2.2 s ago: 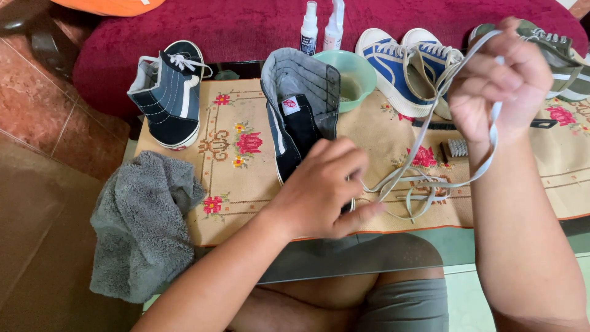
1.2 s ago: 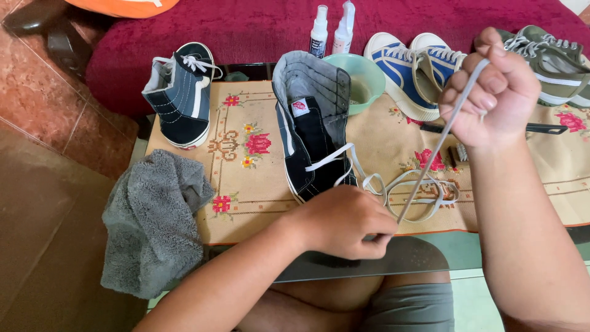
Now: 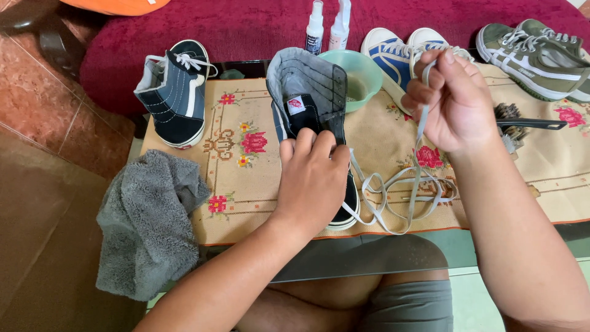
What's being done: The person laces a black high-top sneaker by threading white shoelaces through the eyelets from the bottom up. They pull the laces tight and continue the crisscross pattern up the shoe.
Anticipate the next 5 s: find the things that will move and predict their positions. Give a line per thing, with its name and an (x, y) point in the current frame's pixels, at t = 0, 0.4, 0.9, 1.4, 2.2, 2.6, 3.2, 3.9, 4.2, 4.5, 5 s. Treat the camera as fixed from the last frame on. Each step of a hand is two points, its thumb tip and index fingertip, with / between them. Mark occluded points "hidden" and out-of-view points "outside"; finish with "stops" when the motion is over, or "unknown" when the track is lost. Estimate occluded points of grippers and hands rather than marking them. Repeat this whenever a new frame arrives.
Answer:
white shoelace: (406, 184) (401, 185) (380, 215) (366, 217) (365, 222) (361, 220) (350, 208) (346, 200) (318, 166) (319, 166) (313, 163)
left hand: (336, 157)/(340, 165) (373, 190)/(364, 199) (355, 230)/(323, 216) (313, 150)/(291, 160) (290, 151)/(290, 166) (290, 153)/(292, 168) (256, 149)/(251, 158) (268, 158)/(271, 156) (223, 157)/(225, 138) (291, 166)/(293, 153) (217, 163)/(213, 148)
right hand: (445, 58)/(428, 58) (414, 70)/(397, 80) (334, 141)/(336, 131) (317, 144)/(314, 136) (309, 158)/(303, 152) (308, 160)/(302, 156) (319, 158)/(312, 149) (333, 152)/(329, 143) stops

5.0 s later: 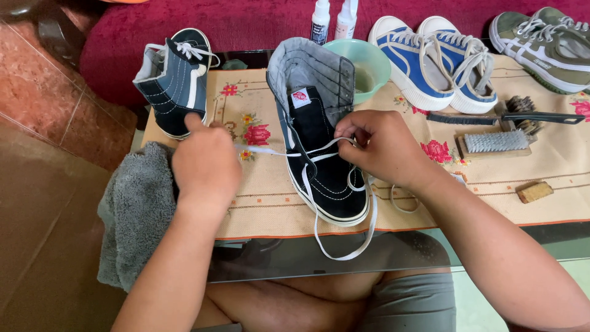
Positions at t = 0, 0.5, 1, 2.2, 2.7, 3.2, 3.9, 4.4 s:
white shoelace: (318, 157) (317, 154) (315, 153) (345, 167) (372, 157) (360, 172) (347, 189) (334, 174)
left hand: (219, 155)/(215, 140) (276, 152)/(281, 155) (245, 148)/(242, 135) (329, 171)/(336, 168) (330, 175)/(330, 177) (328, 177)/(333, 175) (290, 151)/(282, 155) (293, 150)/(295, 150)
right hand: (341, 145)/(338, 137) (341, 144)/(336, 138) (345, 137)/(333, 134) (364, 175)/(356, 158) (540, 37)/(529, 32) unknown

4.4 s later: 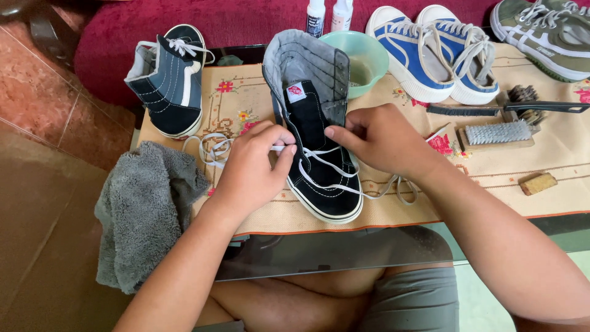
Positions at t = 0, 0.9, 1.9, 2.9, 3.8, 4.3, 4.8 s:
white shoelace: (332, 171) (323, 160) (319, 149) (318, 149) (309, 148) (318, 152) (321, 149)
right hand: (334, 128)/(356, 147) (347, 165)/(348, 156) (340, 145)/(337, 139) (349, 141)/(337, 141) (308, 185)/(310, 192) (337, 137)/(352, 161) (348, 123)/(369, 132)

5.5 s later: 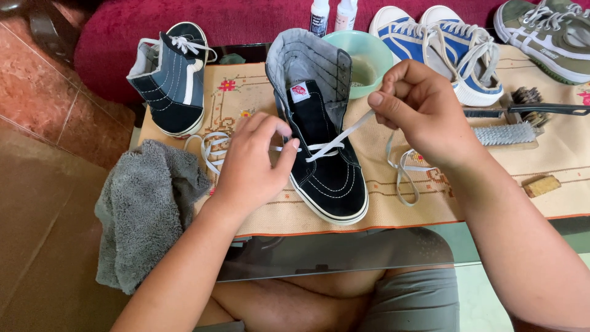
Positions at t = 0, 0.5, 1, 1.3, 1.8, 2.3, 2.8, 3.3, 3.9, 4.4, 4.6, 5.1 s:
white shoelace: (330, 146) (327, 157) (319, 159) (320, 117) (328, 149) (320, 145) (296, 106) (326, 146) (324, 141) (331, 142) (339, 144) (339, 145)
left hand: (293, 141)/(286, 141) (321, 151)/(319, 132) (320, 161)/(327, 148) (261, 136)/(268, 140) (306, 155)/(318, 126) (296, 142)/(300, 146) (197, 124)/(186, 118) (334, 154)/(336, 133) (315, 141)/(312, 123) (322, 136)/(324, 137) (328, 139)/(328, 141) (328, 143)/(330, 148)
right hand: (373, 97)/(388, 95) (328, 150)/(327, 135) (333, 150)/(331, 136) (446, 74)/(447, 73) (380, 133)/(371, 117) (369, 128)/(370, 126) (422, 73)/(425, 70) (340, 143)/(341, 133) (339, 128)/(341, 116) (339, 125)/(361, 114) (351, 126)/(358, 113) (347, 128)/(355, 114)

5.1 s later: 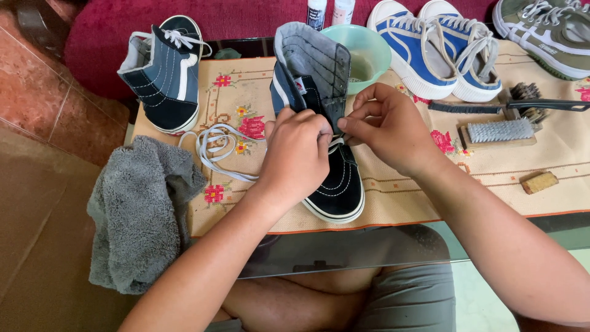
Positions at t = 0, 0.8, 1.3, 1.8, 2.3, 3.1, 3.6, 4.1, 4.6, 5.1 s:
white shoelace: (336, 141) (326, 141) (332, 138) (319, 141) (320, 141) (321, 140) (329, 139) (320, 142) stops
left hand: (326, 140)/(328, 145) (313, 126)/(320, 127) (294, 124)/(305, 130) (296, 125)/(308, 130) (298, 126)/(308, 130) (294, 123)/(306, 129) (293, 122)/(305, 130) (294, 119)/(301, 133) (296, 120)/(303, 132) (290, 121)/(298, 125)
right hand: (345, 124)/(353, 110) (354, 130)/(350, 114) (553, 20)/(553, 19) (342, 138)/(341, 134) (364, 123)/(359, 114) (382, 115)/(374, 105) (406, 94)/(399, 89) (354, 142)/(343, 116) (381, 105)/(379, 102) (364, 125)/(353, 117)

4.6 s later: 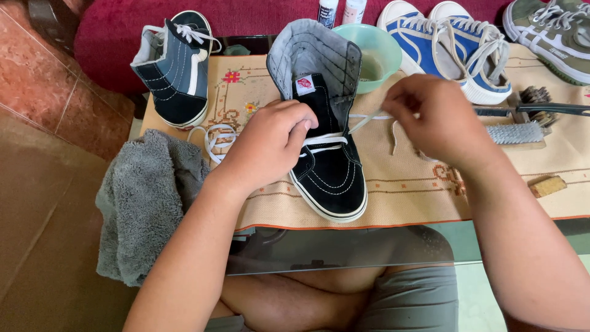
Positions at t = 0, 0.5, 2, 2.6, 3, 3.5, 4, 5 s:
white shoelace: (330, 139) (329, 140) (327, 144) (330, 145) (329, 145) (353, 130) (354, 122) (345, 137)
left hand: (307, 118)/(313, 130) (301, 119)/(309, 122) (292, 141)/(289, 151) (287, 137)/(290, 152) (286, 138)/(288, 153) (336, 142)/(344, 125) (316, 131)/(315, 133) (329, 115)/(340, 113)
right hand: (391, 105)/(389, 102) (373, 125)/(363, 117) (355, 136)/(354, 148) (370, 128)/(375, 148) (374, 125)/(382, 148) (365, 133)/(366, 158) (470, 101)/(482, 128) (437, 111)/(461, 138)

